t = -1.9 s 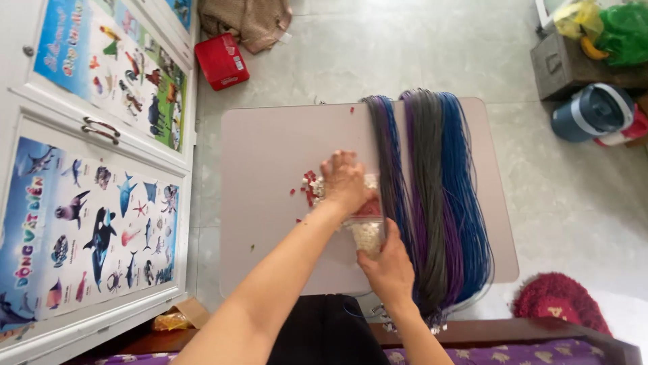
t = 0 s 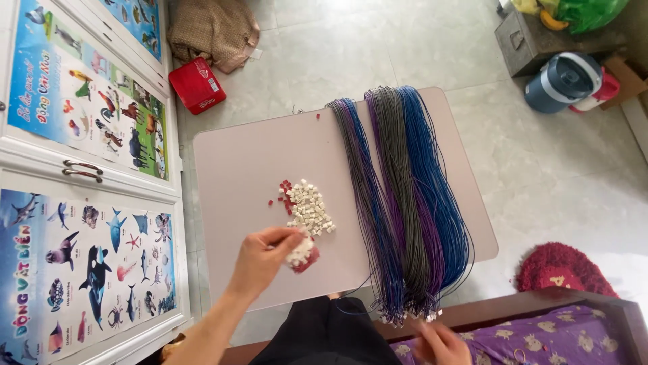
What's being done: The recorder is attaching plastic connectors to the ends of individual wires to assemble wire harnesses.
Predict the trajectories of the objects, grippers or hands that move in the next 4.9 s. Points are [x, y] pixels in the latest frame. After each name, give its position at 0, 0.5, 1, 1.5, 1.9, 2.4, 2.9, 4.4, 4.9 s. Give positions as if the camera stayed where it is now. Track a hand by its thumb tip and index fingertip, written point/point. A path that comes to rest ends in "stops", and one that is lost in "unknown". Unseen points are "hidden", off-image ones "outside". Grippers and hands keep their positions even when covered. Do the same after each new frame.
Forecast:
small zip bag with red connector clips: [302, 253] [314, 214] [310, 217] [308, 203] [317, 212] [310, 213] [307, 210] [307, 214] [310, 205]
left hand: [298, 238]/[303, 235] [319, 241]/[317, 223] [305, 227]/[304, 209] [306, 199]/[308, 191] [302, 201]/[310, 196] [291, 194]/[306, 198] [294, 190]/[309, 193] [297, 199]/[310, 201] [294, 197]/[307, 199]
right hand: [412, 308]/[402, 311] [334, 227]/[327, 232] [318, 228]/[320, 238] [315, 211]/[325, 202] [322, 226]/[325, 199] [306, 224]/[307, 204] [306, 218]/[303, 202] [303, 220]/[310, 208] [305, 212]/[311, 198]

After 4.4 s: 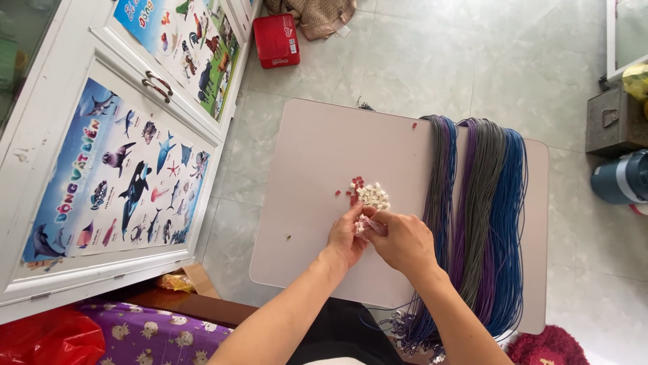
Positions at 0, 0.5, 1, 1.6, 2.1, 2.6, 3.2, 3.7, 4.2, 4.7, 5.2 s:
small zip bag with red connector clips: [371, 226] [379, 220] [377, 219] [381, 217] [415, 233] [439, 267] [450, 263] [437, 258] [362, 236] [352, 233] [408, 236]
pile of loose red and white connectors: [369, 197] [369, 197] [369, 197] [369, 197] [377, 213] [369, 208] stops
left hand: [357, 202]/[370, 210] [356, 199]/[369, 208] [359, 199]/[371, 205] [348, 194]/[357, 200] [366, 196]/[363, 199] [425, 148]/[428, 118] [412, 173]/[423, 167] [430, 246]/[442, 238] [370, 204]/[374, 198] [304, 278]/[281, 224] [344, 154]/[327, 118]
right hand: [365, 231]/[374, 220] [372, 224]/[381, 212] [379, 221]/[376, 209] [383, 224]/[381, 214] [437, 229]/[421, 220] [471, 263]/[448, 257] [483, 262]/[457, 256] [454, 232]/[416, 232] [390, 228]/[399, 208] [354, 251]/[345, 237] [434, 231]/[440, 219]

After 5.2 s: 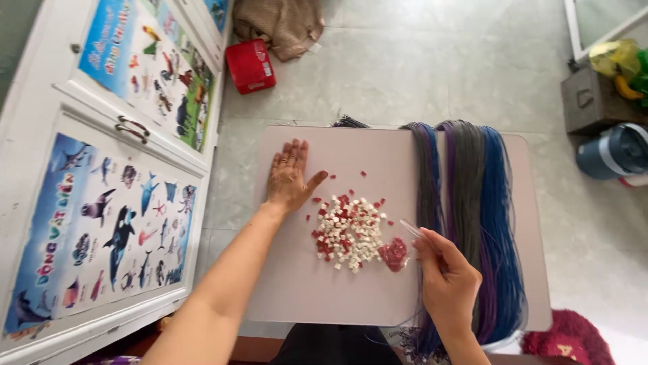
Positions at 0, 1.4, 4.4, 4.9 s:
pile of loose red and white connectors: [348, 231] [360, 238] [367, 242] [367, 242]
left hand: [326, 175]/[304, 141] [361, 237]/[360, 196] unknown

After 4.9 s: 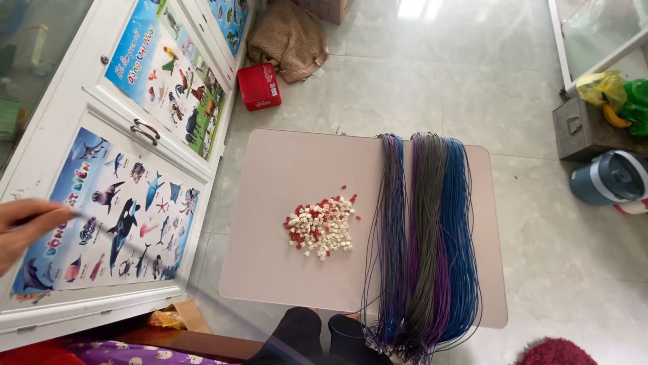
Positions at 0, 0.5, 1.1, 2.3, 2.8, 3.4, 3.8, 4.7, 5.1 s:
small bunch of purple, blue and grey wires: [162, 269] [200, 251] [382, 259] [390, 287] [389, 285] [390, 285] [388, 286] [380, 282] [380, 290]
white plastic connector: hidden hidden [359, 243] [402, 268] [397, 262] [400, 265] [396, 262] [396, 267] [390, 275]
left hand: [86, 213]/[92, 211] [29, 202]/[34, 216] [327, 256]/[329, 257] [381, 266]/[370, 268] [375, 249]/[379, 251] [383, 274]/[379, 277] [383, 269]/[379, 273] [361, 256]/[361, 263] [363, 278]/[344, 293]

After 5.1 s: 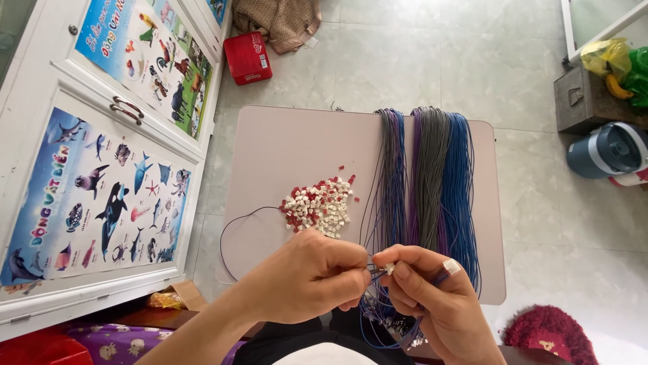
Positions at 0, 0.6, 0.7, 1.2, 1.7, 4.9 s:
small bunch of purple, blue and grey wires: [378, 287] [369, 292] [365, 295] [307, 323] [326, 280] [326, 253]
white plastic connector: [389, 269] [374, 269] [367, 273] [345, 336] [343, 259] hidden
left hand: [360, 276]/[339, 293] [355, 279]/[351, 282] [353, 285]/[353, 291] [284, 207]/[282, 203] [312, 242]/[321, 230] [205, 233]/[245, 219]
right hand: [403, 265]/[380, 260] [386, 267]/[367, 264] [378, 274]/[359, 270] [349, 324]/[336, 331] [353, 258]/[341, 249] [395, 107]/[363, 130]

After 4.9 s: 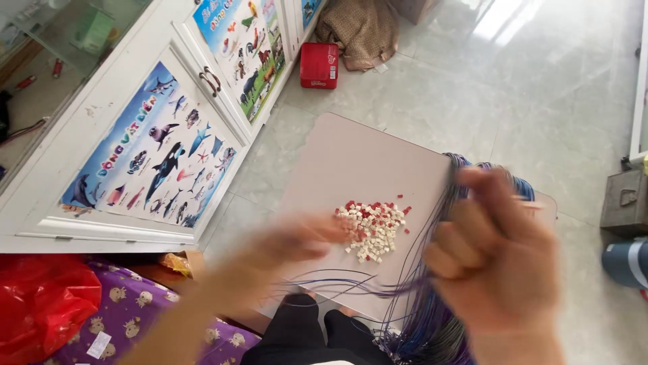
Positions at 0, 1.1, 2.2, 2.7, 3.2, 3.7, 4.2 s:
small bunch of purple, blue and grey wires: [405, 287] [412, 280] [389, 306] [396, 320] [380, 284] [327, 236] [317, 171]
left hand: [282, 228]/[315, 225] [393, 301]/[381, 310] [417, 305]/[402, 297] [387, 304]/[392, 296] [358, 241]/[368, 241] [326, 220]/[337, 224] [311, 171]/[311, 162]
right hand: [518, 173]/[483, 185] [405, 311]/[413, 309] [410, 308]/[390, 339] [405, 306]/[396, 328] [396, 316]/[384, 318] [407, 271]/[418, 241] [383, 316]/[388, 322]

